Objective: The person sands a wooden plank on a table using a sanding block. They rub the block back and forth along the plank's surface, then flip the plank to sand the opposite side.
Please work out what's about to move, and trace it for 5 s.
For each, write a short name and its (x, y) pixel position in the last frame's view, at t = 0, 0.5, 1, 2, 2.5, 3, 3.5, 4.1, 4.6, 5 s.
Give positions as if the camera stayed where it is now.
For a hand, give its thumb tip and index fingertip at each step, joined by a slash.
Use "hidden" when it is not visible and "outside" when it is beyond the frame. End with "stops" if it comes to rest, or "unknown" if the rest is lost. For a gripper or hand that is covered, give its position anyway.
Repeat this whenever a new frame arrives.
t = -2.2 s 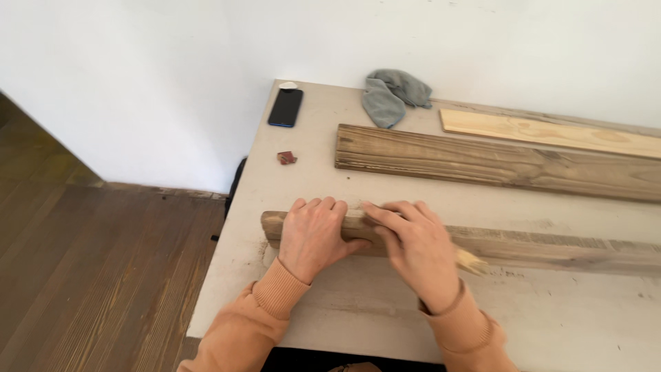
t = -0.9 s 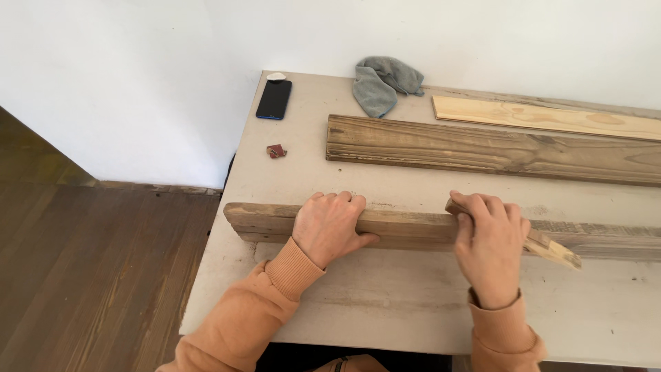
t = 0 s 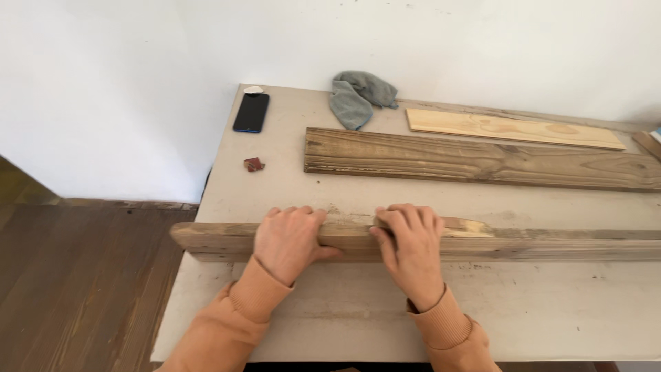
long weathered plank with a rounded end: (454, 246) (458, 240) (454, 237) (419, 236) (411, 238) (416, 238) (388, 242) (422, 241) (420, 242) (429, 238)
wooden stick sanding block: (434, 224) (439, 216) (402, 213) (389, 199) (375, 199) (409, 211) (426, 208) (394, 214) (398, 199) (385, 210)
left hand: (339, 257)/(317, 227) (349, 257)/(333, 228) (352, 257)/(336, 227) (343, 258)/(331, 225) (327, 259)/(310, 233) (328, 258)/(315, 229) (356, 261)/(341, 230) (349, 256)/(337, 232) (352, 253)/(338, 231) (343, 245)/(336, 232)
right hand: (371, 230)/(377, 218) (381, 223)/(384, 212) (365, 251)/(365, 232) (358, 244)/(362, 225) (345, 250)/(347, 229) (381, 261)/(377, 243) (393, 251)/(389, 233) (365, 263)/(365, 246) (367, 243)/(370, 224) (352, 267)/(353, 246)

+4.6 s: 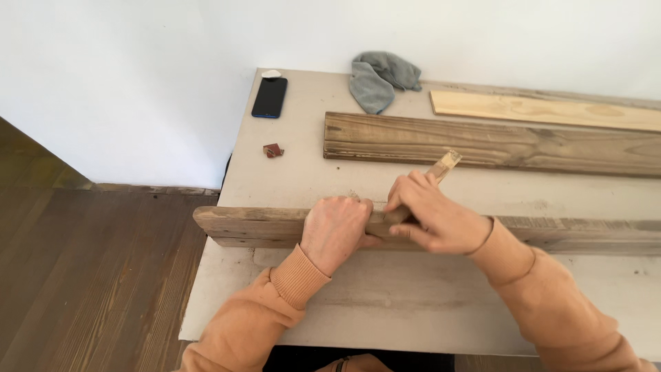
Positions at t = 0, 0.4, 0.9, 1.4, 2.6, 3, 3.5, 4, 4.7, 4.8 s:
long weathered plank with a rounded end: (444, 232) (454, 229) (405, 227) (408, 224) (413, 225) (419, 227) (420, 227) (395, 223) stops
wooden stick sanding block: (422, 187) (408, 199) (454, 192) (412, 183) (414, 187) (380, 195) (384, 195) (422, 184) (375, 186) (374, 185)
left hand: (372, 242)/(358, 219) (363, 233)/(356, 220) (351, 242)/(340, 216) (340, 235)/(324, 207) (340, 237)/(323, 210) (331, 234)/(319, 216) (332, 238)/(320, 217) (363, 240)/(341, 209) (339, 235)/(324, 211) (337, 232)/(323, 211)
right hand: (389, 233)/(392, 213) (373, 256)/(374, 235) (416, 225)/(418, 205) (372, 224)/(375, 205) (367, 227)/(372, 210) (336, 242)/(339, 224) (336, 245)/(344, 225) (382, 220)/(385, 204) (338, 231)/(341, 210) (336, 233)/(339, 211)

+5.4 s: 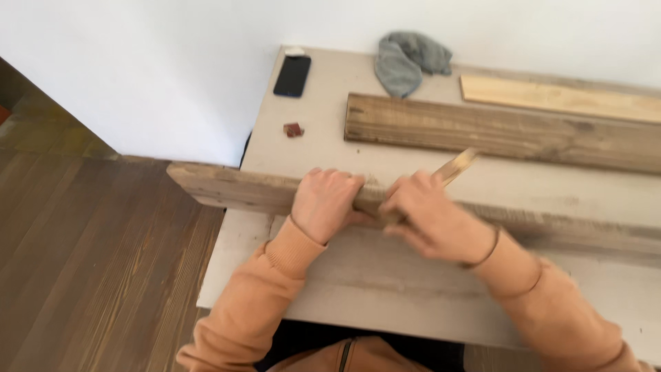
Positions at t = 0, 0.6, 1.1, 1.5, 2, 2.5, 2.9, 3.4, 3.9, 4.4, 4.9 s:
long weathered plank with a rounded end: (413, 213) (390, 213) (368, 212) (367, 210) (371, 214) (374, 212) (369, 207) stops
wooden stick sanding block: (429, 186) (453, 190) (425, 193) (411, 180) (388, 182) (385, 176) (387, 170) (405, 184) (417, 176) (407, 175) (384, 178)
left hand: (367, 225)/(355, 191) (354, 227)/(346, 197) (359, 231)/(344, 201) (354, 224)/(341, 197) (339, 217)/(327, 200) (340, 216)/(330, 200) (347, 212)/(331, 195) (351, 222)/(332, 196) (352, 224)/(333, 196) (350, 222)/(334, 195) (340, 214)/(329, 197)
right hand: (387, 225)/(392, 205) (398, 227)/(404, 213) (376, 233)/(379, 213) (364, 212)/(370, 194) (341, 226)/(346, 206) (342, 225)/(347, 200) (339, 210)/(345, 187) (357, 226)/(361, 207) (372, 208)/(375, 186) (361, 211)/(365, 188) (337, 219)/(339, 200)

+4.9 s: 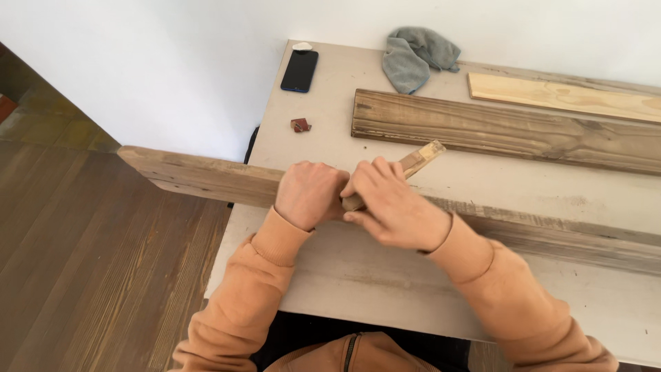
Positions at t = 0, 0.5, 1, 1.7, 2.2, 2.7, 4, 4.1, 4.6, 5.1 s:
long weathered plank with a rounded end: (372, 207) (371, 206) (360, 208) (360, 206) (359, 203) (364, 206) (378, 212) stops
wooden stick sanding block: (393, 176) (381, 171) (382, 163) (417, 176) (420, 170) (405, 169) (457, 194) (417, 180) (423, 180) (404, 177)
left hand: (348, 210)/(336, 194) (331, 212)/(320, 191) (333, 211)/(320, 191) (337, 219)/(321, 189) (338, 216)/(322, 186) (341, 218)/(326, 188) (346, 222)/(330, 192) (352, 225)/(335, 192) (356, 223)/(342, 191) (357, 224)/(341, 193)
right hand: (345, 216)/(348, 196) (329, 213)/(336, 190) (333, 203)/(338, 180) (373, 216)/(377, 194) (373, 203)/(376, 182) (354, 207)/(358, 185) (405, 223)/(409, 204) (366, 212)/(370, 194) (373, 212)/(377, 193) (356, 213)/(360, 191)

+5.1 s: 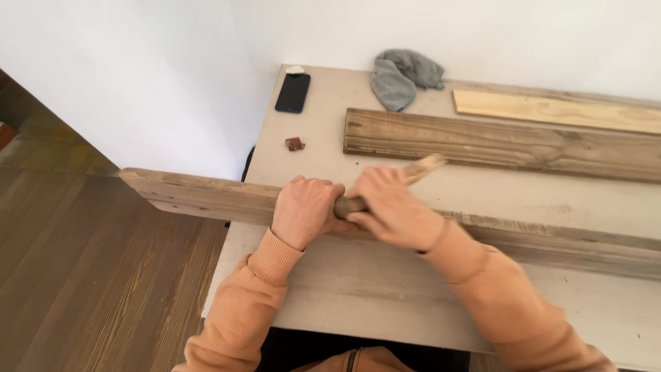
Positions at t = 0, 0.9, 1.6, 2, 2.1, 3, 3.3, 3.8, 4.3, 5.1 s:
long weathered plank with a rounded end: (367, 219) (377, 218) (386, 220) (389, 220) (386, 219) (376, 217) stops
wooden stick sanding block: (393, 183) (455, 198) (516, 209) (479, 203) (461, 202) (435, 183) (431, 180) (429, 179) (415, 189) (423, 197)
left hand: (351, 231)/(334, 202) (349, 231)/(337, 201) (374, 232)/(353, 202) (371, 230)/(358, 196) (378, 237)/(362, 200) (380, 229)/(357, 201) (380, 229)/(356, 201) (382, 229)/(357, 199) (379, 230)/(357, 201) (380, 231)/(356, 205)
right hand: (349, 219)/(353, 198) (412, 233)/(416, 215) (462, 226)/(471, 210) (427, 224)/(430, 205) (409, 228)/(414, 210) (395, 216)/(397, 195) (391, 215)/(395, 195) (389, 219)/(395, 197) (380, 234)/(382, 214) (385, 248)/(389, 229)

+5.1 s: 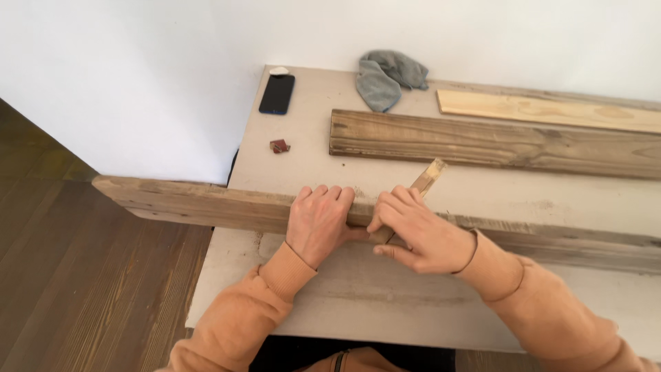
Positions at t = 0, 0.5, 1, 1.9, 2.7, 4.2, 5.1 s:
long weathered plank with a rounded end: (362, 219) (366, 219) (374, 221) (384, 222) (381, 216) (366, 216) (366, 218)
wooden stick sanding block: (409, 200) (424, 191) (437, 186) (446, 193) (438, 180) (417, 178) (412, 182)
left hand: (367, 235)/(342, 209) (370, 235)/(342, 207) (374, 235)/(344, 208) (387, 237)/(364, 212) (384, 234)/(363, 208) (365, 235)/(346, 207) (365, 233)/(346, 209)
right hand: (372, 252)/(376, 233) (384, 237)/(385, 218) (398, 222)/(402, 204) (406, 231)/(408, 210) (399, 219)/(404, 198) (382, 218)/(385, 198) (379, 226)/(381, 203)

